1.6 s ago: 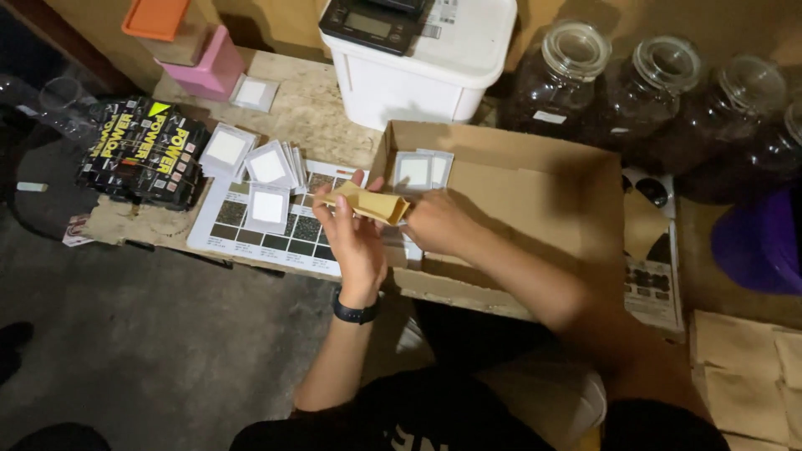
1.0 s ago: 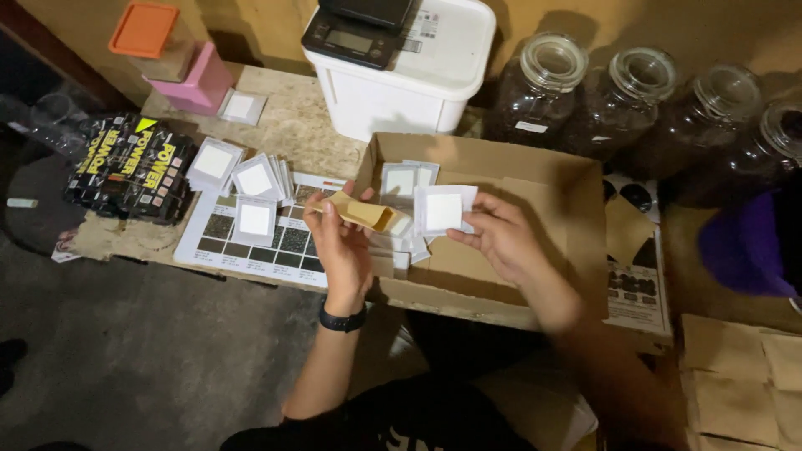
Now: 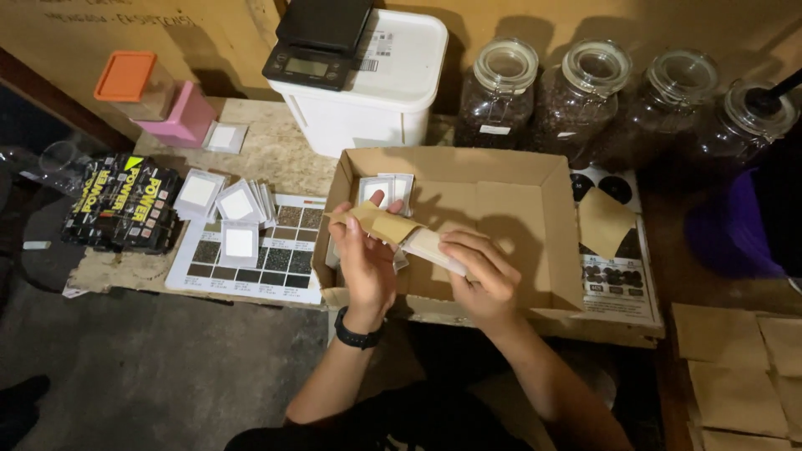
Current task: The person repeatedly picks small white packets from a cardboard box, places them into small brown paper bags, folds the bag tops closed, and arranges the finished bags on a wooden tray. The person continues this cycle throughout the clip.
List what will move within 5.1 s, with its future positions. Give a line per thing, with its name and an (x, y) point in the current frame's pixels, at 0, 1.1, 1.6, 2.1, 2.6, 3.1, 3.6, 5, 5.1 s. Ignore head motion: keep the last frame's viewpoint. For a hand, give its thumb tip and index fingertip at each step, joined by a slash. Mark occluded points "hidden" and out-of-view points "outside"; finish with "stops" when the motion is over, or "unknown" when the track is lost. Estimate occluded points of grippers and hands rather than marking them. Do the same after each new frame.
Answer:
small brown paper bag: (382, 224) (409, 235) (422, 245) (421, 250) (421, 256) (417, 263) (417, 265) (433, 277) (440, 268)
left hand: (346, 221)/(347, 209) (379, 231)/(381, 215) (407, 241)/(404, 228) (408, 244)/(402, 227) (406, 245)/(396, 225) (401, 244)/(400, 223) (398, 243)/(404, 225) (426, 285)/(421, 274) (429, 280)/(423, 268)
right hand: (445, 248)/(440, 248) (430, 267)/(437, 249) (432, 277)/(436, 258) (457, 283)/(441, 266) (445, 275)/(440, 267) (434, 282)/(429, 276) (437, 282)/(436, 279) (475, 280)/(472, 275) (462, 293)/(481, 243)

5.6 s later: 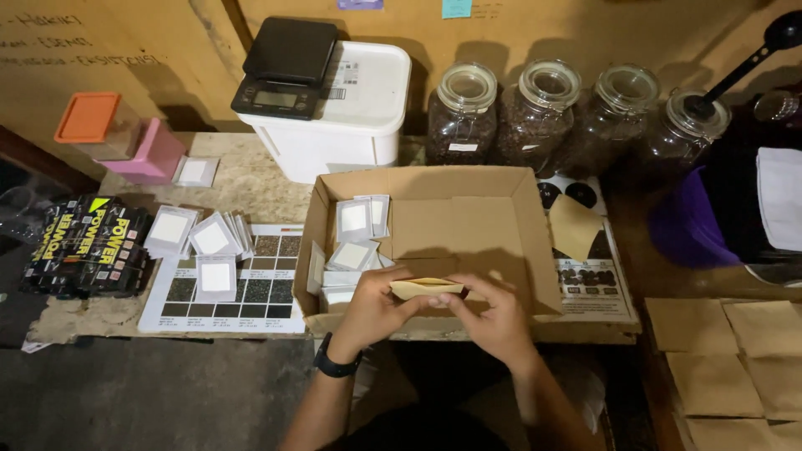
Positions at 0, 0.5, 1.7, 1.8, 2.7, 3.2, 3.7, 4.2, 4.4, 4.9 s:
small brown paper bag: (426, 288) (439, 290) (719, 385) (746, 357) (784, 382) stops
small brown paper bag: (574, 227) (574, 227) (574, 227) (574, 227) (574, 227) (574, 227) (574, 227) (579, 223) (581, 223) (621, 251)
left hand: (439, 302)/(421, 300) (438, 279)/(440, 283) (780, 445)/outside outside outside (610, 363)/(611, 342) (408, 253)/(397, 234) (410, 262)/(405, 236) stops
right hand: (446, 293)/(447, 289) (447, 301)/(449, 290) outside/(774, 436) outside outside (626, 392)/(619, 387) (568, 258)/(573, 240) (570, 251)/(563, 238) (584, 250)/(573, 239) (641, 271)/(635, 261)

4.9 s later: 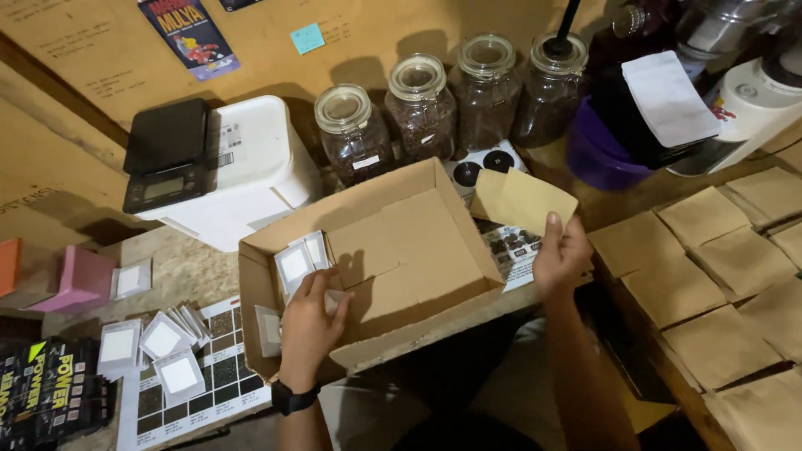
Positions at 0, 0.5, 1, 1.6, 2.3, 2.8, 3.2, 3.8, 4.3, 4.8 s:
small brown paper bag: (535, 204) (442, 251) (373, 271) (370, 273) (382, 255) (386, 258) (389, 260) (360, 282) (350, 294) (355, 300)
left hand: (349, 294)/(336, 272) (339, 285)/(328, 275) (352, 285)/(350, 285) (343, 278)/(321, 268) (382, 294)/(377, 280) (373, 295)/(380, 280) (379, 299)/(384, 283) (351, 288)/(337, 276) (358, 295)/(338, 257) (357, 292)/(346, 262)
right hand: (556, 217)/(550, 209) (472, 258)/(463, 246) (401, 268)/(396, 266) (401, 270)/(397, 274) (392, 289)/(388, 285) (390, 298)/(391, 288) (394, 294)/(393, 288) (384, 317)/(378, 309) (379, 317)/(374, 311) (394, 307)/(381, 307)

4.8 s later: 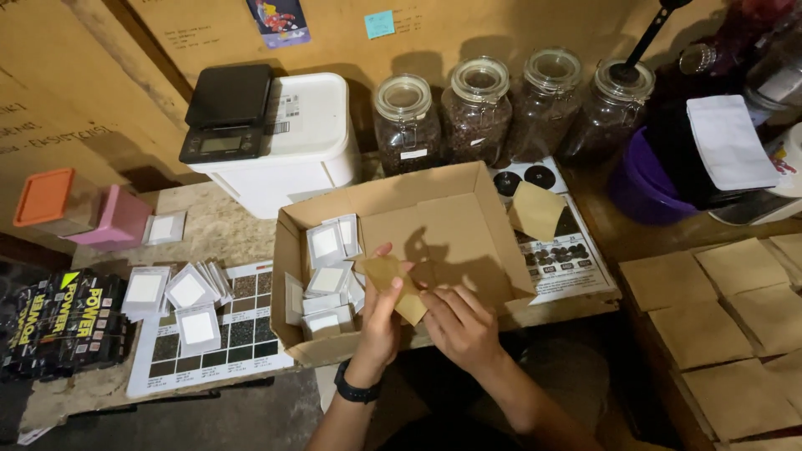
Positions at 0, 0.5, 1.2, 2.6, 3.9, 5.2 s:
small brown paper bag: (392, 286) (391, 285) (393, 287) (398, 291) (269, 292) (276, 283)
small white packet: (325, 243) (325, 243) (325, 243) (325, 243) (325, 243) (310, 234)
left hand: (395, 278)/(385, 248) (395, 281)/(375, 250) (396, 284)/(374, 251) (392, 287)/(383, 253) (234, 299)/(241, 280) (240, 290)/(243, 275)
right hand: (432, 299)/(420, 296) (434, 296)/(440, 302) (414, 326)/(407, 311) (403, 331)/(405, 317) (338, 245)/(337, 237) (318, 233)/(321, 214)

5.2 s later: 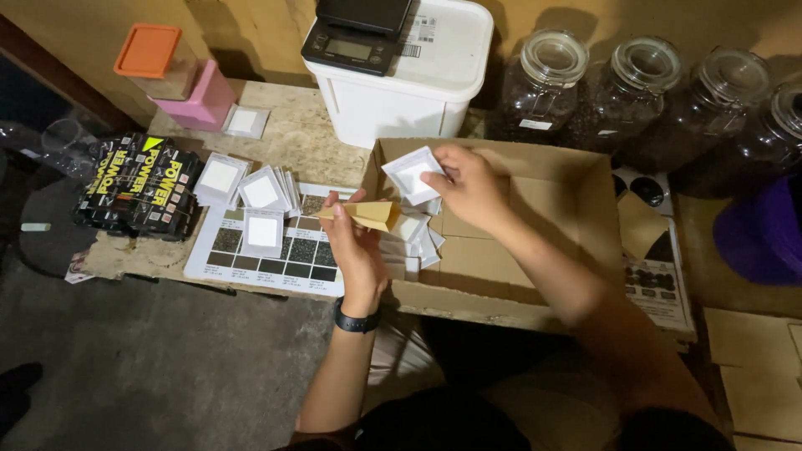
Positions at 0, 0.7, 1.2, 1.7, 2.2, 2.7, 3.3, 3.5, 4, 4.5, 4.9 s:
small brown paper bag: (363, 214) (368, 216) (378, 220) (387, 222) (390, 221) (406, 225) (520, 246) (569, 281) (650, 342) (702, 393) outside
small white packet: (415, 175) (416, 222) hidden hidden hidden hidden hidden hidden hidden hidden hidden
left hand: (332, 210)/(331, 196) (339, 215)/(337, 194) (352, 218)/(341, 193) (363, 219)/(354, 191) (364, 217)/(357, 190) (384, 219)/(378, 190) (496, 261)/(495, 242) (552, 298)/(551, 276) (633, 347)/(638, 323) (690, 355)/(667, 369) (698, 362)/(685, 369)
right hand: (426, 177)/(433, 158) (432, 229)/(422, 228) (418, 238)/(410, 230) (433, 238)/(422, 232) (422, 246)/(417, 236) (420, 265)/(420, 247) (583, 273)/(601, 259) (581, 301)/(582, 285) (658, 356)/(650, 356) (730, 403)/(709, 425) outside

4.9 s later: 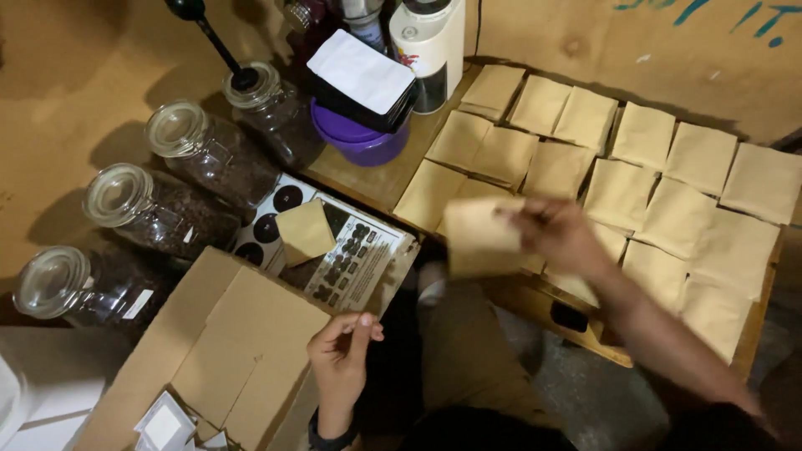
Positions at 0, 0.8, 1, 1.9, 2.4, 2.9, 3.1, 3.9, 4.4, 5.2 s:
small brown paper bag: (485, 236) (575, 120) (572, 119) (550, 137) hidden hidden hidden hidden hidden hidden
small brown paper bag: (305, 232) (305, 232) (305, 232) (305, 232) (294, 230) (303, 233) (277, 245) (198, 419) (182, 433) (179, 446)
left hand: (367, 318)/(376, 324) (354, 317)/(365, 326) (349, 320)/(359, 325) (241, 418)/(232, 422) (231, 418)/(228, 430) (233, 419)/(227, 424) (235, 419)/(228, 428) outside outside outside
right hand: (511, 220)/(501, 213) (568, 90)/(571, 83) (568, 91)/(571, 86) (312, 259)/(292, 234) (304, 255)/(301, 252) (314, 231)/(314, 222) (286, 243)/(279, 238) (211, 407)/(206, 401) (218, 414)/(210, 405) outside

